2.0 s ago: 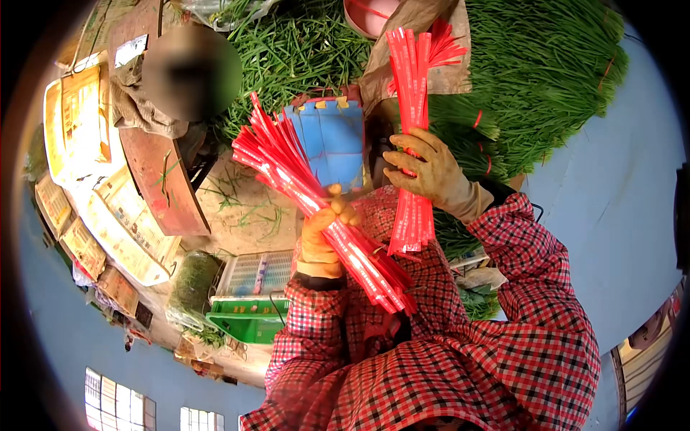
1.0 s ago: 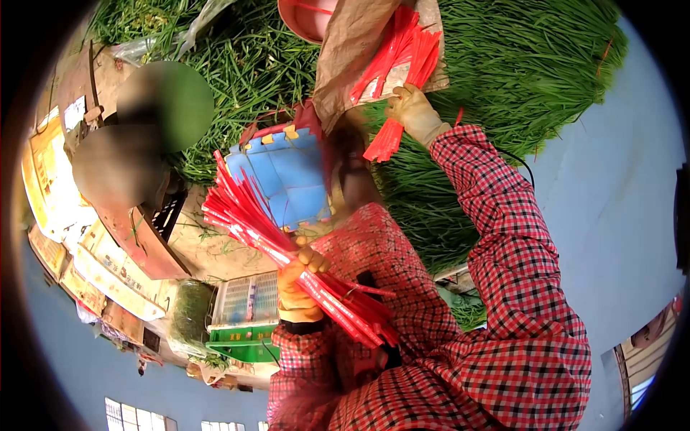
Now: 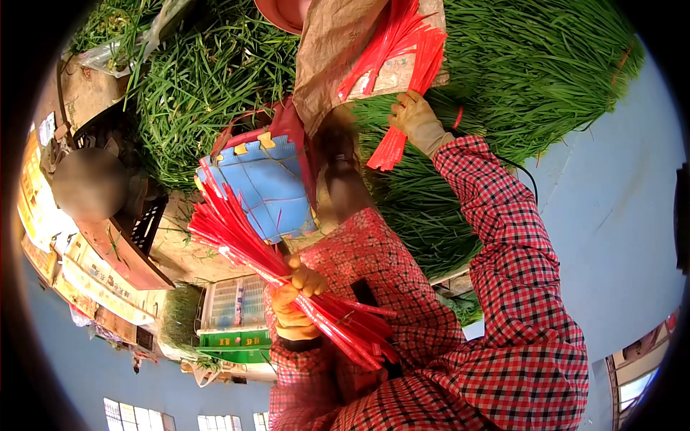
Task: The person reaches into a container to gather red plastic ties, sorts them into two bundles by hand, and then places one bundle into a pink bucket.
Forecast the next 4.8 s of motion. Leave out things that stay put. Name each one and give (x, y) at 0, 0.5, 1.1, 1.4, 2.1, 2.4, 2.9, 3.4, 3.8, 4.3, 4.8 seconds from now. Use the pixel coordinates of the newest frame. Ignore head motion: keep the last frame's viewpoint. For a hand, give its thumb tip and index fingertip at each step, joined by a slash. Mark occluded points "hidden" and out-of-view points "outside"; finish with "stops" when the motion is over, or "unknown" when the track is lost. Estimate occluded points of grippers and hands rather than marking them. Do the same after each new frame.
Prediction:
large bundle of red plastic ties: (282, 276) (307, 254) (300, 269) (263, 315) (286, 294) (286, 292) (277, 299) (264, 309) (258, 322) (227, 330) (217, 326)
smaller bundle of red plastic ties: (410, 100) (417, 98) (409, 110) (331, 199) (324, 261) (321, 270) (321, 288) (314, 275) (299, 301) (283, 332) (272, 327)
left hand: (287, 292)/(293, 259) (314, 270)/(318, 241) (307, 273)/(309, 247) (276, 322)/(281, 290) (279, 289)/(301, 276) (285, 288)/(295, 272) (278, 299)/(281, 264) (254, 301)/(257, 275) (260, 323)/(262, 298) (238, 335)/(230, 313) (232, 332)/(224, 318)
right hand: (397, 120)/(395, 118) (405, 116)/(403, 113) (395, 133)/(389, 128) (334, 240)/(316, 242) (344, 297)/(331, 302) (345, 310)/(330, 311) (337, 314)/(317, 321) (332, 313)/(318, 324) (324, 342)/(310, 350) (333, 365)/(322, 373) (322, 368)/(312, 369)

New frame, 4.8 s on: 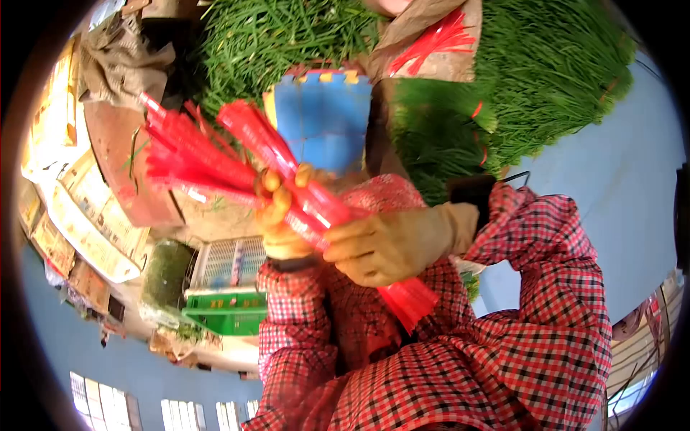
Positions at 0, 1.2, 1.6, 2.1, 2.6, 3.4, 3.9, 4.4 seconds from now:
large bundle of red plastic ties: (259, 194) (269, 152) (270, 145) (268, 121) (265, 149) (310, 147) (331, 137) (343, 120)
smaller bundle of red plastic ties: (321, 205) (315, 142) (319, 137) (333, 91) (389, 53) (411, 25) (452, 63) (495, 81)
left hand: (276, 202)/(270, 186) (313, 161)/(299, 138) (314, 154)/(299, 134) (279, 119)/(275, 92) (262, 142)/(255, 123) (331, 148)/(325, 131) (358, 136)/(347, 125) (370, 138)/(363, 128)
right hand: (358, 270)/(348, 269) (378, 178)/(369, 146) (376, 164)/(373, 154) (378, 131)/(377, 116) (399, 101)/(395, 91) (400, 46)/(397, 49) (435, 98)/(432, 95) (468, 100)/(469, 107)

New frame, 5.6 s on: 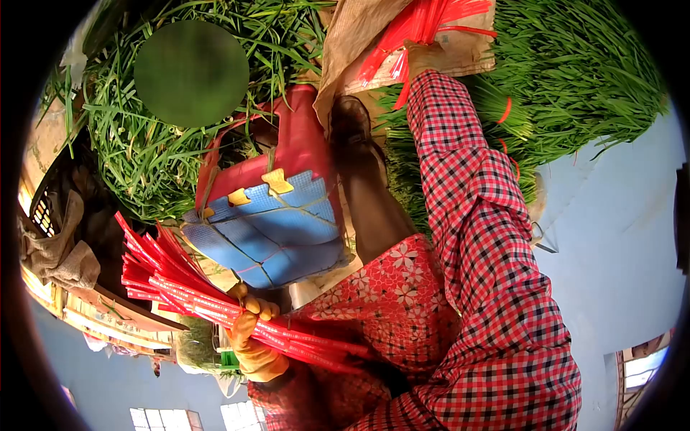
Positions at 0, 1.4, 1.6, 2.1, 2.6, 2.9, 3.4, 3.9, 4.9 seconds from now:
large bundle of red plastic ties: (232, 312) (256, 344) (239, 384) (254, 399) (271, 392) (275, 390) (281, 369) (279, 360) (270, 376)
smaller bundle of red plastic ties: (420, 38) (552, 307) outside (249, 322) (297, 300) (299, 307) (270, 422) outside outside
loose bunch of red plastic ties: (394, 39) hidden hidden hidden hidden hidden hidden hidden (236, 368)
left hand: (249, 317)/(240, 286) (259, 342)/(252, 300) (247, 389)/(239, 352) (259, 400)/(246, 375) (268, 392)/(259, 368) (272, 390)/(263, 367) (277, 366)/(274, 347) (280, 359)/(273, 339) (279, 383)/(268, 354)
right hand: (413, 43)/(420, 43) (458, 197)/(447, 175) (443, 294)/(432, 240) (363, 266)/(358, 246) (388, 228)/(364, 205) (402, 236)/(376, 218) (337, 330)/(330, 313) (309, 354)/(307, 334) (305, 353)/(292, 336)

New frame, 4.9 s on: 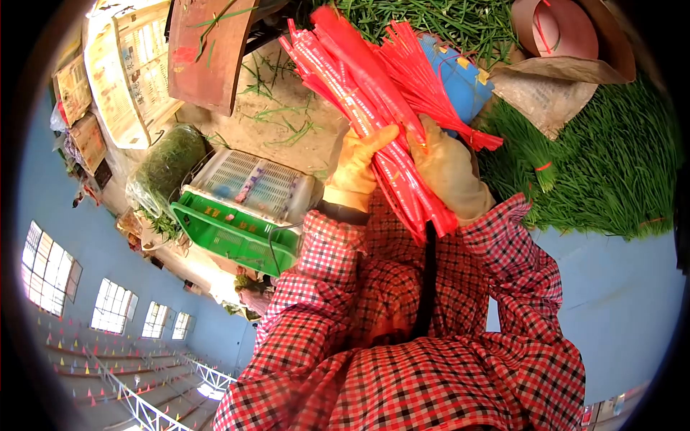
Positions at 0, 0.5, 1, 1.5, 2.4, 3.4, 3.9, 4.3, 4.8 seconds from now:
large bundle of red plastic ties: (369, 129) (352, 122) (351, 118) (329, 131) (318, 113) (396, 109) (408, 104) (412, 106) (412, 109)
smaller bundle of red plastic ties: (433, 95) (433, 95) (433, 95) (431, 90) (444, 64) outside outside outside (557, 3)
single red plastic tie: (540, 30) (540, 30) (540, 30) (540, 30) (540, 30) (540, 30) (537, 25) (534, 21) (530, 16)
left hand: (392, 130)/(389, 111) (387, 128)/(387, 107) (362, 114)/(370, 105) (333, 117)/(338, 110) (322, 98)/(330, 90) (406, 111)/(399, 95) (419, 110)/(411, 91) (423, 109)/(415, 93) (418, 105)/(414, 92)
right hand: (412, 138)/(422, 115) (402, 143)/(401, 118) (396, 158)/(392, 120) (453, 125)/(474, 100) (467, 105)/(478, 103) (553, 0)/outside (545, 4)/outside (543, 5)/(548, 3) (538, 11)/(540, 8)

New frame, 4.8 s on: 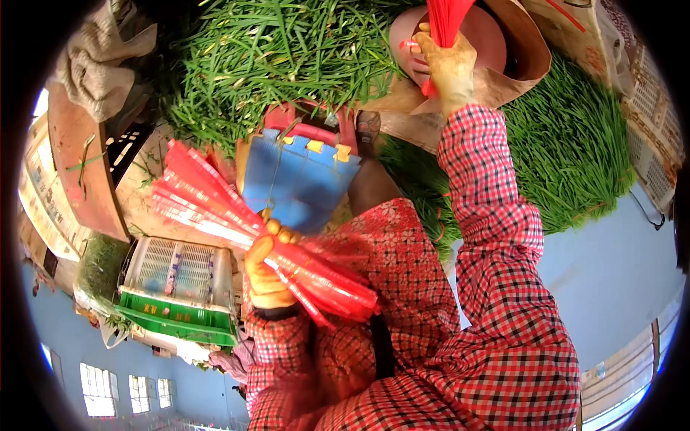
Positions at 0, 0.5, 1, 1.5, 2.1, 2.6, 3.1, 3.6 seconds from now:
large bundle of red plastic ties: (264, 242) (296, 259) (270, 269) (246, 248) (152, 396) hidden hidden hidden
smaller bundle of red plastic ties: (445, 22) (416, 129) (400, 164) (249, 151) (86, 313) hidden hidden hidden
single red plastic tie: (411, 44) (324, 215) (339, 262) hidden hidden hidden hidden hidden
left hand: (266, 242)/(266, 214) (296, 245)/(300, 221) (267, 266)/(272, 229) (267, 250)/(267, 216) (152, 412)/(132, 364) unknown
right hand: (419, 37)/(423, 30) (341, 207)/(345, 193) (356, 255)/(357, 241) (294, 243)/(292, 222) outside/(190, 413) unknown

